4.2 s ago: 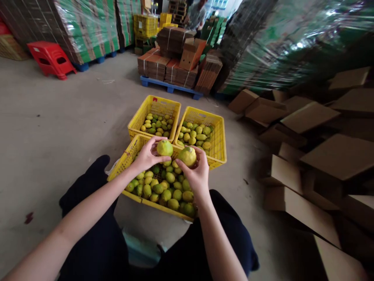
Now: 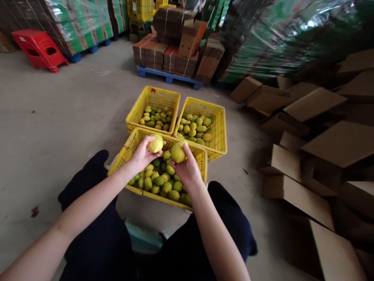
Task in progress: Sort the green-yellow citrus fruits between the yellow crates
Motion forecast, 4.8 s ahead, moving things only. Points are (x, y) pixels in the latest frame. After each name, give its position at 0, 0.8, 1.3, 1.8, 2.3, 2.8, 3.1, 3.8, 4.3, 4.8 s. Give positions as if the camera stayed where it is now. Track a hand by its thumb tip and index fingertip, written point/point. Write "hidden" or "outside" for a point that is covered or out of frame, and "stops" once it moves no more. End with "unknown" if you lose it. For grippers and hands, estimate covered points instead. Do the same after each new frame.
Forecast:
large yellow-green lemon: (179, 151) (181, 145) (180, 142) (170, 156) (181, 152) (180, 154) (180, 155) (177, 157) (177, 153) (185, 146)
small yellow-green lemon: (155, 143) (163, 141) (161, 140) (155, 152) (155, 147) (150, 145) (157, 146) (152, 145) (155, 144) (163, 140)
left hand: (156, 137)/(159, 138) (171, 150)/(165, 132) (162, 143)/(162, 131) (153, 134)/(157, 142) (152, 139)/(157, 140) (149, 134)/(156, 137) (153, 136)/(164, 136) (151, 134)/(155, 136) (151, 138)/(162, 139) (165, 147)/(158, 128)
right hand: (184, 141)/(177, 147) (174, 152)/(187, 139) (178, 150)/(184, 141) (173, 149)/(171, 153) (187, 144)/(181, 146) (190, 141)/(180, 142) (187, 141)/(179, 145) (179, 145)/(176, 146) (183, 146)/(180, 147) (175, 152)/(189, 137)

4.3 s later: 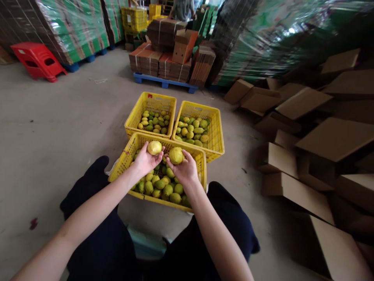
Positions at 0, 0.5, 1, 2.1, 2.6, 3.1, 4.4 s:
large yellow-green lemon: (176, 155) (182, 148) (181, 148) (196, 158) (174, 169) (179, 184) hidden
small yellow-green lemon: (154, 148) (162, 143) (164, 145) (160, 150) hidden hidden hidden
left hand: (150, 142)/(161, 143) (164, 150)/(156, 132) (164, 151)/(162, 135) (161, 150)/(162, 152) (151, 172)/(152, 160) (144, 171)/(144, 158) (153, 171)/(151, 169)
right hand: (180, 148)/(178, 149) (173, 154)/(186, 140) (181, 150)/(184, 144) (201, 149)/(193, 150) (170, 158)/(167, 162) (186, 157)/(184, 158) (176, 185)/(175, 174)

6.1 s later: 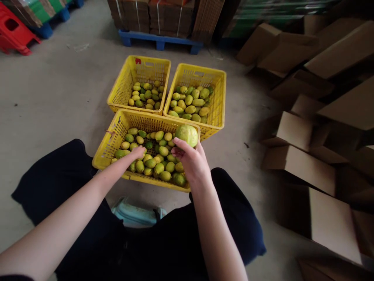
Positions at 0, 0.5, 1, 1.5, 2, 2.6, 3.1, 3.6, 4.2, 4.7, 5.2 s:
large green lemon: (186, 137) (183, 138) (157, 139) (165, 128) (161, 121) (166, 124) (162, 123) (157, 120) (159, 120) (160, 119) (158, 133)
small yellow lemon: hidden hidden hidden (138, 118) (134, 119) (135, 118) (135, 120) (132, 122) (135, 117) (138, 117) (121, 119)
right hand: (174, 137)/(183, 136) (172, 139)/(180, 140) (147, 146)/(156, 138) (165, 124)/(168, 123) (148, 128)/(174, 113) (166, 119)/(168, 116) (150, 132)/(178, 113) (146, 135)/(171, 110) (151, 126)/(169, 114) (155, 127)/(172, 110) (155, 121)/(160, 125)

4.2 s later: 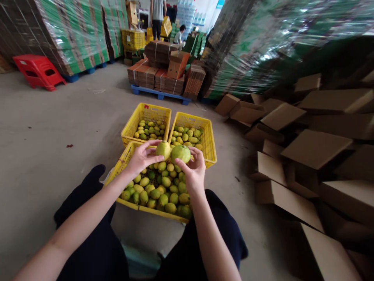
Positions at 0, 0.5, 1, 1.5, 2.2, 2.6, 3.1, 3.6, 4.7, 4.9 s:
large green lemon: (181, 155) (183, 154) (178, 164) (182, 160) (181, 169) (180, 170) (176, 167) (178, 165) (180, 161) (176, 160)
small yellow lemon: (164, 151) (165, 151) (150, 151) (158, 155) (154, 157) (149, 158) (148, 156) (148, 155) (154, 155) (155, 153)
left hand: (164, 157)/(162, 143) (161, 152)/(165, 143) (153, 145)/(157, 148) (156, 147)/(165, 147) (156, 147)/(163, 149) (152, 147)/(154, 151) (148, 146)/(149, 149) (148, 145)/(156, 146) (151, 148)/(158, 150) (155, 146)/(158, 148)
right hand: (177, 158)/(187, 151) (181, 159)/(190, 149) (178, 155)/(178, 158) (192, 150)/(184, 154) (186, 159)/(182, 159) (187, 159)/(177, 160) (180, 156)/(178, 159) (184, 155)/(177, 156) (183, 153)/(177, 155) (177, 153)/(177, 156)

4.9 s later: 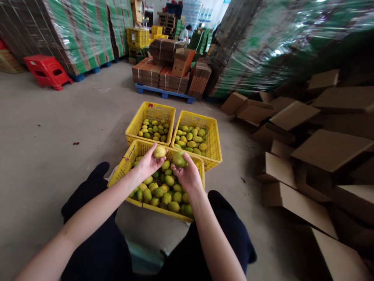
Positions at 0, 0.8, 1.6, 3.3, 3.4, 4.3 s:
large green lemon: (180, 159) (182, 151) (183, 156) (175, 162) (173, 159) (197, 160)
small yellow lemon: (160, 151) (165, 147) (168, 153) (161, 157) (160, 154) (160, 189)
left hand: (159, 145)/(163, 146) (163, 149)/(161, 142) (167, 154)/(167, 150) (166, 160)/(167, 154) (164, 163)/(164, 151) (169, 185)/(166, 179)
right hand: (182, 152)/(181, 154) (183, 158)/(190, 148) (181, 156)/(180, 153) (176, 154)/(173, 155) (168, 162)/(172, 153) (201, 152)/(194, 153)

